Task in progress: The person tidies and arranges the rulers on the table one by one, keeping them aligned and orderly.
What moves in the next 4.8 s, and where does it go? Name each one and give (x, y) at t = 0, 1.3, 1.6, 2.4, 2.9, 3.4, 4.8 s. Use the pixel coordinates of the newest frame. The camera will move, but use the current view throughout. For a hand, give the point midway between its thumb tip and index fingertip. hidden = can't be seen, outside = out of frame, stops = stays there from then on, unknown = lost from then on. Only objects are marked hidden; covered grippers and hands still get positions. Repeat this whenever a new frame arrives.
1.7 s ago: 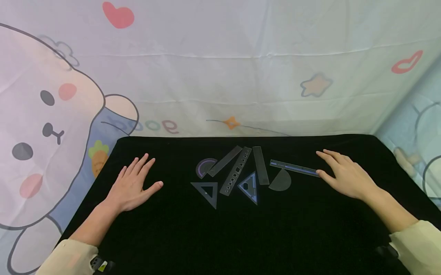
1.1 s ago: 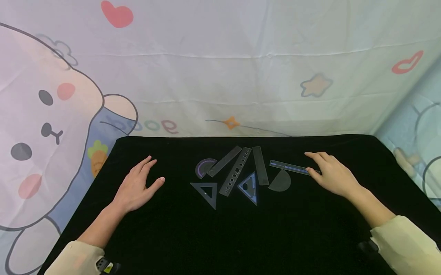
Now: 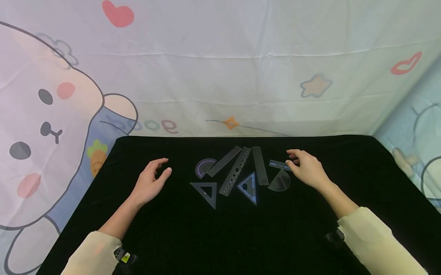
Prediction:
left hand: (171, 162) (201, 159) (209, 159) (224, 161) (227, 162) (230, 164) (232, 165)
right hand: (282, 156) (258, 158) (250, 160) (243, 157) (243, 159) (241, 161) (239, 159)

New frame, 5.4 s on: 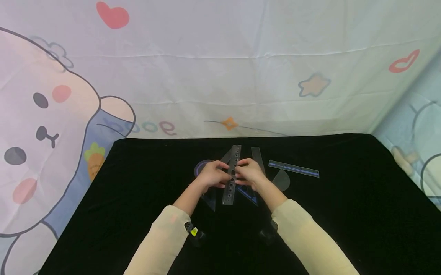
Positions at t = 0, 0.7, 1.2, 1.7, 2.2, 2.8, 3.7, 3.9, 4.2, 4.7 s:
clear stencil ruler with shape cutouts: (232, 174) (223, 181) (212, 187) (201, 192) (186, 200) (169, 209) (146, 216) (142, 218) (136, 222) (129, 230)
left hand: (228, 170) (220, 177) (209, 183) (198, 188) (184, 195) (169, 203) (148, 211) (143, 213) (138, 218) (132, 225)
right hand: (234, 163) (226, 170) (216, 175) (205, 181) (192, 188) (177, 196) (156, 203) (152, 204) (147, 208) (142, 215)

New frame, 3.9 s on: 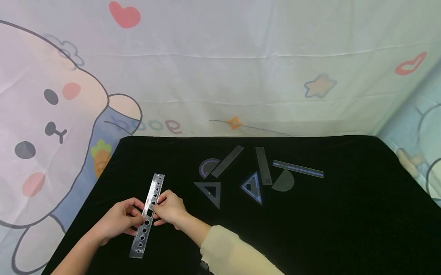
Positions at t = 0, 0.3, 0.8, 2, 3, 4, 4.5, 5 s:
clear stencil ruler with shape cutouts: (148, 214) (142, 218) (136, 225) (125, 235) stops
left hand: (149, 209) (144, 214) (138, 221) (126, 232) (126, 231) (126, 224) (128, 211) (143, 198)
right hand: (158, 201) (153, 205) (148, 212) (138, 220) (140, 215) (146, 208) (154, 205) (161, 206)

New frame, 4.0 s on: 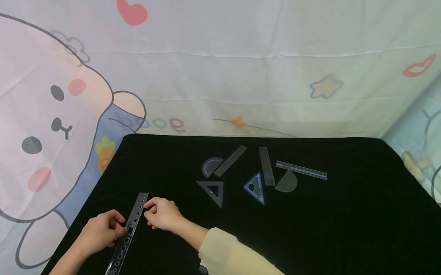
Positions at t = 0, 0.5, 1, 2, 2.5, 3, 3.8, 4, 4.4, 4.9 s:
left hand: (129, 221) (131, 208) (146, 196) (178, 176) (193, 167) (206, 160) (221, 154) (224, 153) (229, 153) (230, 153)
right hand: (148, 206) (157, 203) (164, 204) (192, 184) (208, 169) (226, 159) (233, 157) stops

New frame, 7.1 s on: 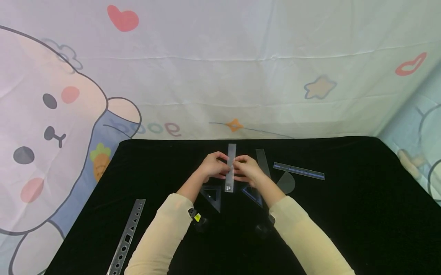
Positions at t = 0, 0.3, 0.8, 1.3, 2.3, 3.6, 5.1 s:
plain clear straight ruler: (231, 168) (231, 170) (227, 175) (217, 184) (197, 203) (164, 224) (144, 243)
left hand: (228, 163) (228, 165) (223, 168) (215, 170) (196, 186) (167, 205) (150, 221)
right hand: (231, 160) (231, 162) (227, 166) (219, 175) (200, 191) (170, 211) (156, 230)

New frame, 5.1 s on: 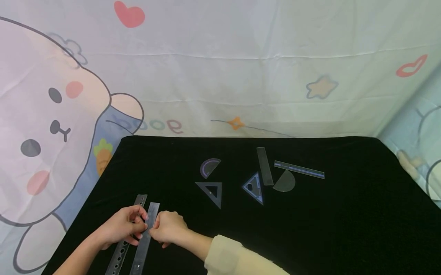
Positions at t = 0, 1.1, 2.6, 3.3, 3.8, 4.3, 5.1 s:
left hand: (151, 217) (147, 224) (148, 223) (152, 213) (167, 201) (183, 190) (202, 170)
right hand: (157, 226) (157, 226) (155, 224) (157, 219) (171, 207) (187, 197) (207, 178)

